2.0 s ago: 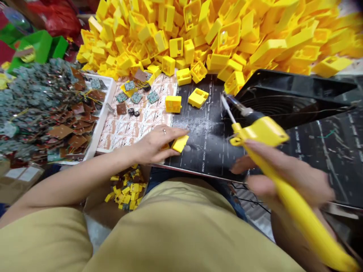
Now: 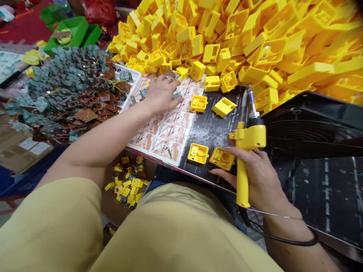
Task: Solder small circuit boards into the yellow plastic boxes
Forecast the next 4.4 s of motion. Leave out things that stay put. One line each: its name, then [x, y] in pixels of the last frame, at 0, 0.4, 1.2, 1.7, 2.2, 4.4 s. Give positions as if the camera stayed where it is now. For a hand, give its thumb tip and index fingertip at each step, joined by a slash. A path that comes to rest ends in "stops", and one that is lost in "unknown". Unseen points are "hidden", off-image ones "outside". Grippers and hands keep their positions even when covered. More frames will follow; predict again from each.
yellow soldering gun: [247, 144] [252, 142] [242, 144] [259, 157] hidden hidden
small green circuit board: [177, 96] [184, 133] [186, 139] hidden hidden hidden
left hand: [180, 97]/[178, 88] [168, 136]/[179, 140] [191, 130]/[193, 132] [188, 145]/[190, 146] [186, 148]/[189, 150] [191, 143]/[191, 145]
right hand: [215, 167]/[227, 149] [217, 172]/[232, 144] [204, 166]/[216, 147] [226, 177]/[229, 162] unknown

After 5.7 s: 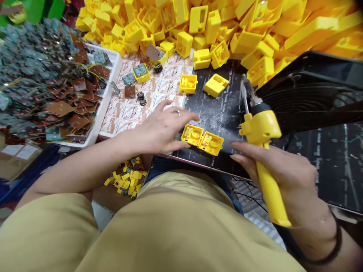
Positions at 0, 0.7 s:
yellow soldering gun: [260, 138] [208, 129]
yellow plastic box: [211, 143] [186, 145]
small black round buzzers: [142, 98] [155, 113]
left hand: [189, 142]/[197, 122] [160, 119]/[159, 113]
right hand: [228, 159]/[227, 146] [187, 156]/[191, 139]

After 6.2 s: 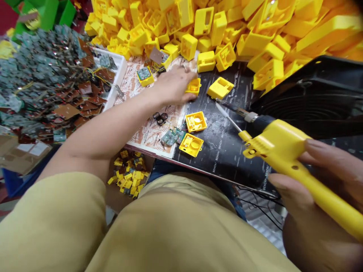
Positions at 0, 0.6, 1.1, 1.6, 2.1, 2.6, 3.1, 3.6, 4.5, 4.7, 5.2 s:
yellow soldering gun: hidden [202, 82] [202, 92] [248, 119] [263, 134] [301, 156] [293, 159] [254, 161] [247, 158] [270, 159] [260, 150]
yellow plastic box: [193, 86] [185, 107] [195, 114] [202, 130] stops
small green circuit board: hidden [144, 101] [178, 104] [170, 99] stops
small black round buzzers: [161, 118] [161, 118] [161, 118] [161, 118] [184, 121] hidden hidden hidden hidden hidden hidden
left hand: [193, 97]/[197, 82] [144, 112]/[142, 103] [159, 106]/[171, 106] [170, 123]/[172, 119] [174, 122]/[175, 124] [192, 124]/[189, 126] [191, 123]/[190, 124] [192, 122]/[192, 124] [192, 120]/[192, 122] [193, 118]/[193, 115] [185, 123]/[183, 127]

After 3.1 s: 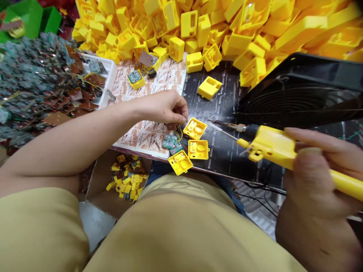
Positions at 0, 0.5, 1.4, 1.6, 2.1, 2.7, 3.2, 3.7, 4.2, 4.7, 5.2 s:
yellow soldering gun: [278, 150] [244, 154] [237, 152] [257, 151] [247, 144] [267, 139] [205, 102] [214, 100] [224, 94] [219, 103] [219, 114]
left hand: [184, 123]/[183, 124] [185, 122]/[185, 124] [185, 120]/[185, 122] [186, 118]/[185, 115] [177, 123]/[177, 127] [187, 118]/[173, 125] [172, 124]/[179, 121] [180, 119]/[181, 121] [181, 127]/[186, 125] [182, 126]/[181, 128] [187, 123]/[184, 123]
right hand: [292, 151]/[297, 127] [237, 161]/[249, 155] [235, 160]/[238, 165] [244, 168]/[279, 138] [230, 157]/[242, 136] [238, 161]/[259, 129] [190, 134]/[187, 118] [200, 133]/[194, 116] [200, 137]/[204, 109] [195, 138]/[199, 116] [201, 141]/[201, 126]

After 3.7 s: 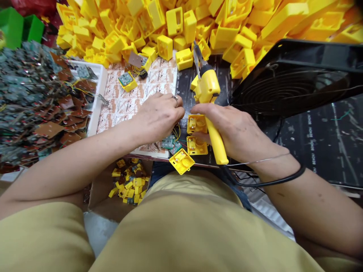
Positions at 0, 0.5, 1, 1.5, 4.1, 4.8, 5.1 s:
yellow soldering gun: [208, 94] [217, 88] [213, 97] [214, 108] [284, 133] [287, 109] [210, 71]
yellow plastic box: [195, 83] [195, 83] [195, 83] [195, 83] [195, 83] [190, 100] [191, 95]
left hand: [176, 117]/[177, 119] [177, 124]/[183, 122] [178, 124]/[177, 126] [183, 120]/[180, 120] [187, 115]/[184, 114] [203, 76]/[192, 87] [165, 108]/[172, 107]
right hand: [197, 129]/[189, 113] [198, 133]/[198, 105] [193, 134]/[194, 112] [199, 136]/[197, 121] [285, 142]/[352, 100] [246, 140]/[234, 129] [199, 107]/[192, 94]

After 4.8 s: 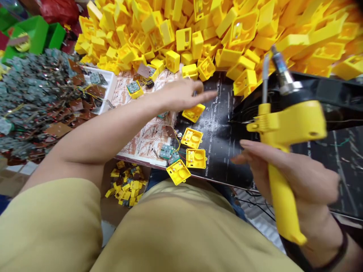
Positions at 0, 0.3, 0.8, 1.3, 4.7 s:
yellow soldering gun: [284, 136] [213, 91] [203, 90] [213, 106] [244, 144]
yellow plastic box: [193, 113] [194, 110] [193, 113] [189, 128] [196, 126]
small green circuit board: [162, 115] [165, 113] [162, 121] [159, 129] hidden
left hand: [208, 93]/[196, 100] [169, 118]/[176, 117] [158, 119]/[161, 118] [169, 121]/[174, 121] [185, 118]/[189, 119]
right hand: [243, 159]/[232, 148] [200, 122]/[196, 109] [190, 120]/[190, 103] [195, 136]/[194, 121] [247, 156]/[251, 152]

